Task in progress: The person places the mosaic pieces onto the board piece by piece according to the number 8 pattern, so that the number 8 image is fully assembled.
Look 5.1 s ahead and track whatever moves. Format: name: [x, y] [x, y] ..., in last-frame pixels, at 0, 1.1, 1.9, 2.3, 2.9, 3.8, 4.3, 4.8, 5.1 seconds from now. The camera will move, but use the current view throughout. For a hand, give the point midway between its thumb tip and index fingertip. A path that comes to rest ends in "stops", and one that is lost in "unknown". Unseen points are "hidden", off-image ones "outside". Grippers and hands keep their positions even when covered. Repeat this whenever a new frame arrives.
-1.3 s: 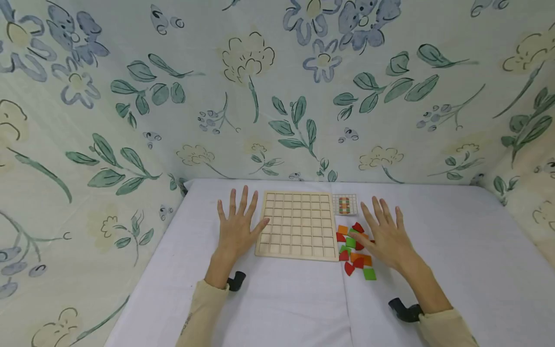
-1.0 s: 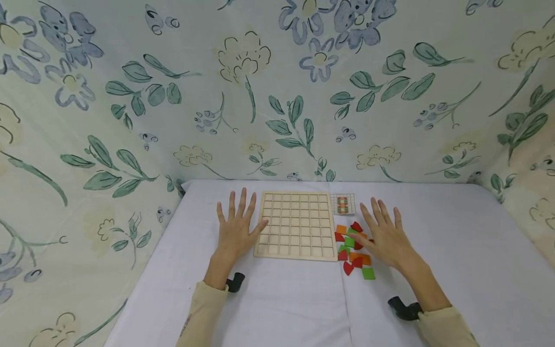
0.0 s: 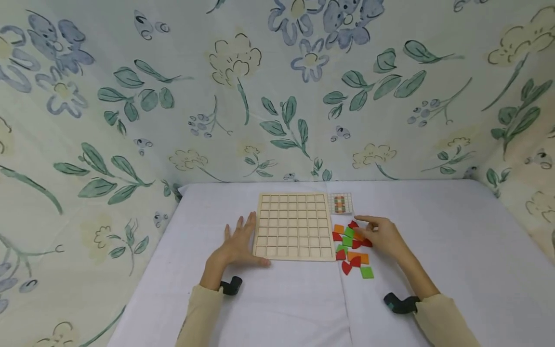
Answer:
red quarter-circle mosaic piece: hidden [352, 224] [314, 207] [305, 206] [301, 204] stops
right hand: [360, 224] [359, 225] [319, 209] [311, 207] [307, 205] [337, 207] [365, 227] [367, 236] [371, 233]

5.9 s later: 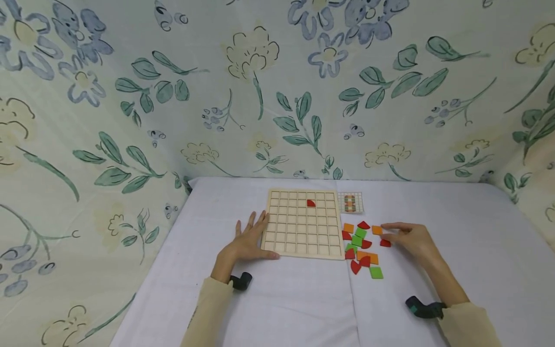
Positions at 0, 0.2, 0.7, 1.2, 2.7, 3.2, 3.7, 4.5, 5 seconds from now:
orange square mosaic piece: [377, 230] [375, 231] [373, 228] [345, 212] [302, 203] stops
right hand: [390, 232] [387, 232] [384, 229] [354, 213] [308, 203] [308, 203] [314, 202] [388, 231] [393, 242]

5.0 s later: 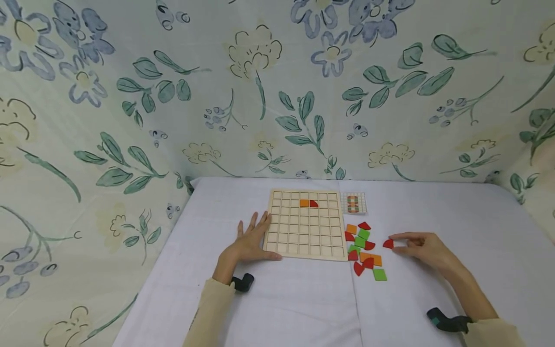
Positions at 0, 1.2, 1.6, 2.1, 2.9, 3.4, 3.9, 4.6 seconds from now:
red quarter-circle mosaic piece: [388, 244] [364, 222] [328, 209] [306, 204] [298, 206] [295, 204] stops
right hand: [397, 243] [375, 223] [337, 209] [312, 206] [305, 205] [302, 203] [301, 203] [332, 203]

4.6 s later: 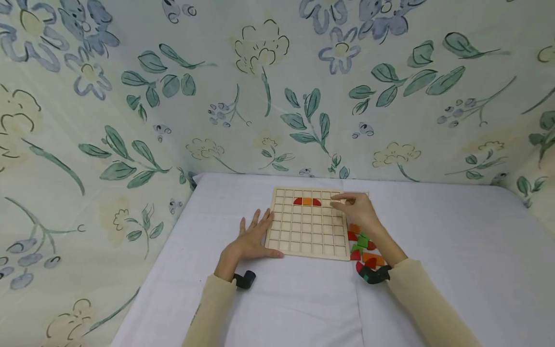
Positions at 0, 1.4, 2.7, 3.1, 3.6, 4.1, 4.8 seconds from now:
green square mosaic piece: [364, 235] [366, 234] [374, 236] [373, 236] [374, 236] [371, 238] [377, 234]
red quarter-circle mosaic piece: [371, 246] [371, 246] [378, 248] [379, 249] [380, 250] [381, 250] [385, 249]
right hand: [336, 202] [377, 237] [383, 236] [382, 238] [384, 239] [380, 240] [387, 237]

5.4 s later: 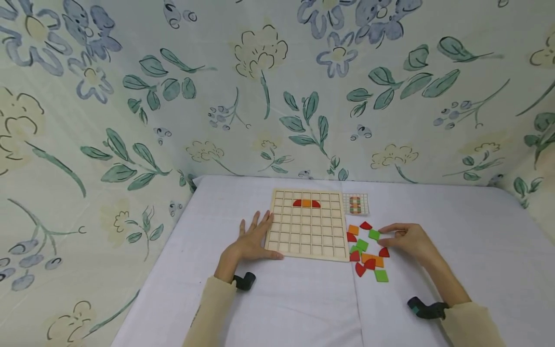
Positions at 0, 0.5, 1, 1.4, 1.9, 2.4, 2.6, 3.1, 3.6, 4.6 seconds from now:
green square mosaic piece: [375, 234] [377, 232] [339, 219] [322, 213] [319, 213] stops
right hand: [386, 238] [386, 235] [348, 220] [330, 213] [327, 213] [324, 212] [327, 212] [362, 230] [384, 241] [369, 229]

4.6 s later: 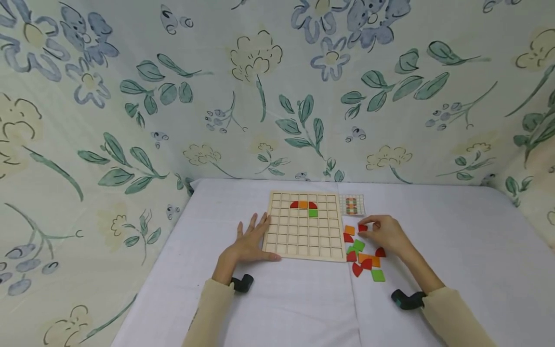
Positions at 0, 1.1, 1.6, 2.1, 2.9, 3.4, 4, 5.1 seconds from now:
red quarter-circle mosaic piece: [362, 227] [360, 234] [361, 236] [358, 231] [317, 223] [314, 221] stops
right hand: [365, 230] [365, 236] [367, 237] [363, 232] [322, 223] [320, 222] [321, 218] [362, 233]

